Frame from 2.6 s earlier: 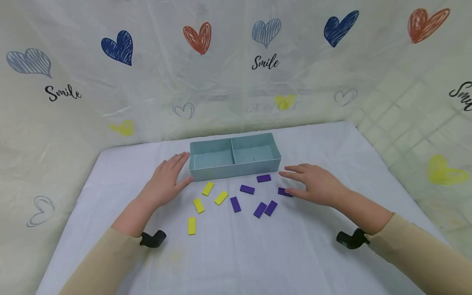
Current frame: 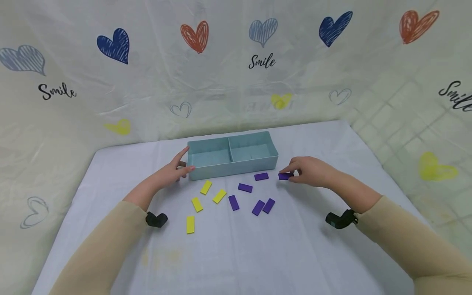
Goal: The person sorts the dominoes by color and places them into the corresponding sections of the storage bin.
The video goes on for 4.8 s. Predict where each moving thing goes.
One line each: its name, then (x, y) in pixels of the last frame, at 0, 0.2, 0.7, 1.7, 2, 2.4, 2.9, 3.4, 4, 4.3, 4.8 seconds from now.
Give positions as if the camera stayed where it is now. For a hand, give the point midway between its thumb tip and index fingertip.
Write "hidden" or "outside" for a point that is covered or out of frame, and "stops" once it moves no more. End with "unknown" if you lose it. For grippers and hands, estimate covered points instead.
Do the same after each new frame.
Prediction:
purple domino: (285, 175) (286, 172) (278, 161) (234, 148) (220, 149) (209, 151) (205, 156) (202, 159) stops
right hand: (293, 179) (292, 176) (285, 165) (240, 150) (225, 150) (214, 152) (211, 156) (209, 158) (205, 160) (205, 158) (205, 153)

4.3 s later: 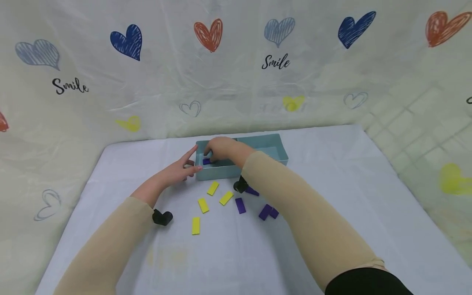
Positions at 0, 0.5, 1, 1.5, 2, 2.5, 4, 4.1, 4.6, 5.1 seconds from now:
purple domino: (271, 180) (271, 180) (271, 180) (271, 180) (271, 180) (271, 180) (270, 180) (271, 181) (272, 183) (275, 172)
right hand: (213, 159) (213, 154) (230, 158) (261, 170) (285, 177) (283, 181) (278, 185) (278, 185) (282, 185) (284, 176)

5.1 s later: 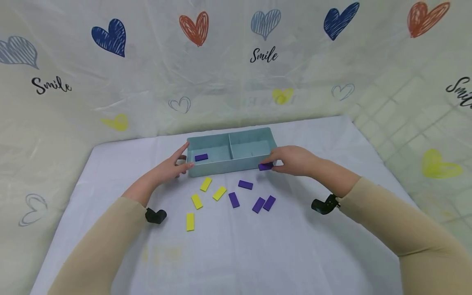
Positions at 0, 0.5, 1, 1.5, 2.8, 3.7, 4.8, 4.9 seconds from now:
purple domino: (265, 166) (259, 156) (240, 148) (223, 145) (216, 154) (209, 156) stops
right hand: (274, 169) (267, 159) (248, 149) (230, 147) (223, 152) (217, 152) (227, 155) (231, 159)

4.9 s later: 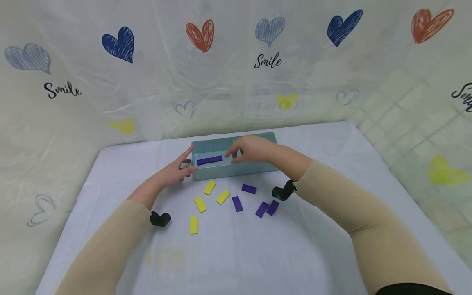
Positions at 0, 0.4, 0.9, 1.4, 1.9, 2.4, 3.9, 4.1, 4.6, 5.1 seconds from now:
purple domino: (272, 207) (272, 207) (272, 207) (272, 207) (272, 208) (276, 206) (261, 173) (255, 168) (234, 159) (216, 155)
right hand: (235, 162) (255, 179) (276, 195) (280, 206) (279, 210) (282, 209) (269, 176) (261, 170) (240, 160) (221, 157)

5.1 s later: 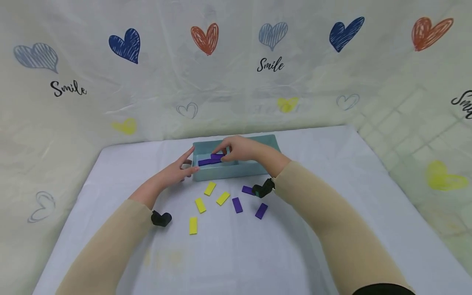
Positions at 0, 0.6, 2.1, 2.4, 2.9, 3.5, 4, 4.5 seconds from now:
purple domino: (218, 157) (209, 158) (200, 161) stops
right hand: (222, 159) (214, 158) (208, 161) (211, 160) (224, 162) (248, 181) (265, 196) (269, 209)

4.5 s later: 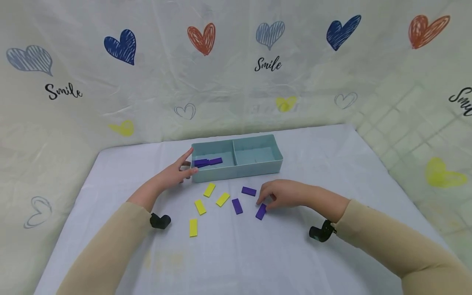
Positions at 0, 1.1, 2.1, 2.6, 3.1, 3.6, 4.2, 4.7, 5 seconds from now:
purple domino: (261, 211) (260, 209) (247, 180) (234, 165) (223, 157) (216, 155) (215, 159) (212, 161) (210, 162)
right hand: (269, 209) (267, 212) (253, 183) (240, 168) (229, 160) (222, 157) (220, 160) stops

